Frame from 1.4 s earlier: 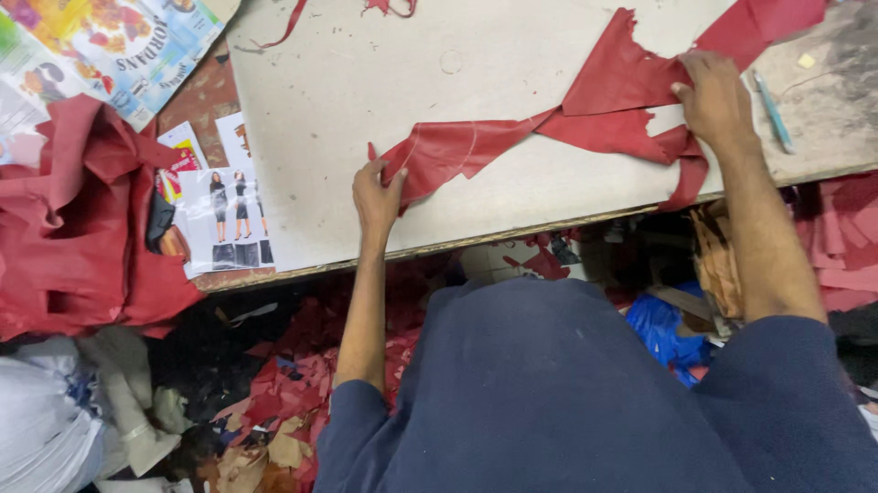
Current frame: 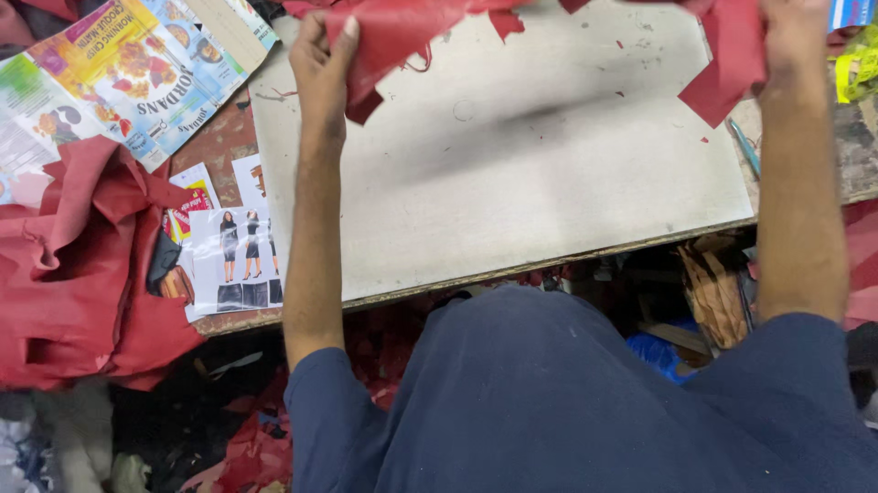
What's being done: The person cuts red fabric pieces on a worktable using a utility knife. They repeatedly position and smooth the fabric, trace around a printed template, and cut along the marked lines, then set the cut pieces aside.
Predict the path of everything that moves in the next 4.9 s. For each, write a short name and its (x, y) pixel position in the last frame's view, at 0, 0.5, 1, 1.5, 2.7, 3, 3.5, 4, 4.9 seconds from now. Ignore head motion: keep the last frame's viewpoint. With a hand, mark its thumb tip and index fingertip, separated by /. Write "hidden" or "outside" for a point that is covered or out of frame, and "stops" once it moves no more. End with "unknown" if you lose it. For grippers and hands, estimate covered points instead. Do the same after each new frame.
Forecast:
large irregular red leather piece: (439, 14) (564, 137) (568, 158) (574, 162) (576, 152) (573, 141) (573, 141) (573, 131) (577, 162)
teal utility knife: (745, 148) (745, 148) (745, 148) hidden hidden hidden (506, 173) (552, 162) (654, 214)
small pointed red leather offcut: hidden hidden hidden hidden hidden hidden (462, 214) (407, 314) hidden
left hand: (351, 28)/(352, 29) (411, 257)/(407, 262) (412, 274)/(397, 281) (401, 326)/(390, 313) (443, 237)/(434, 234) (449, 243)/(421, 217) (459, 261)/(420, 216) (369, 344)/(361, 332) (558, 126)/(565, 89)
right hand: outside (613, 198)/(630, 191) (630, 218)/(652, 193) (505, 258)/(497, 201) unknown

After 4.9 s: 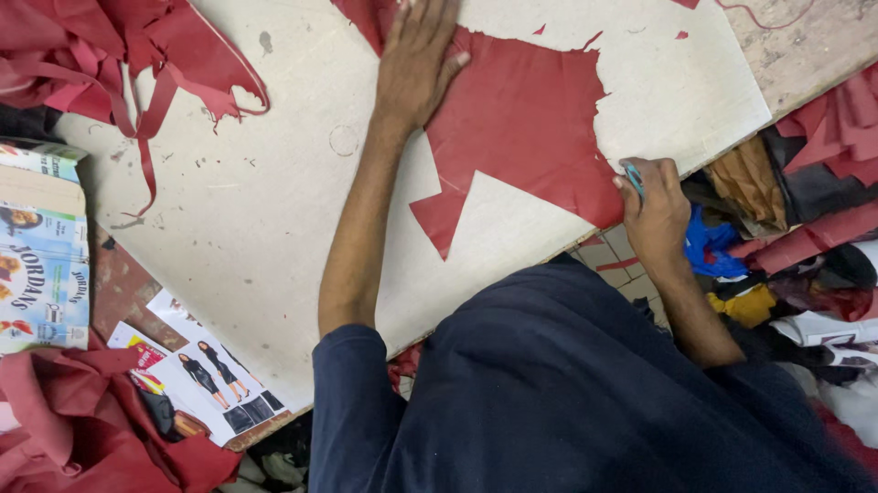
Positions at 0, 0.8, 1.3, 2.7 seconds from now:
large irregular red leather piece: (514, 123) (528, 124) (473, 266) (405, 175)
teal utility knife: (632, 178) (648, 189) (662, 182) (568, 106)
left hand: (476, 61)/(463, 2) (495, 51)/(481, 34) (350, 273)/(337, 275) (550, 140)/(535, 109)
right hand: (617, 179)/(628, 161) (627, 196)/(651, 179) (622, 180)/(638, 171) (582, 114)/(593, 113)

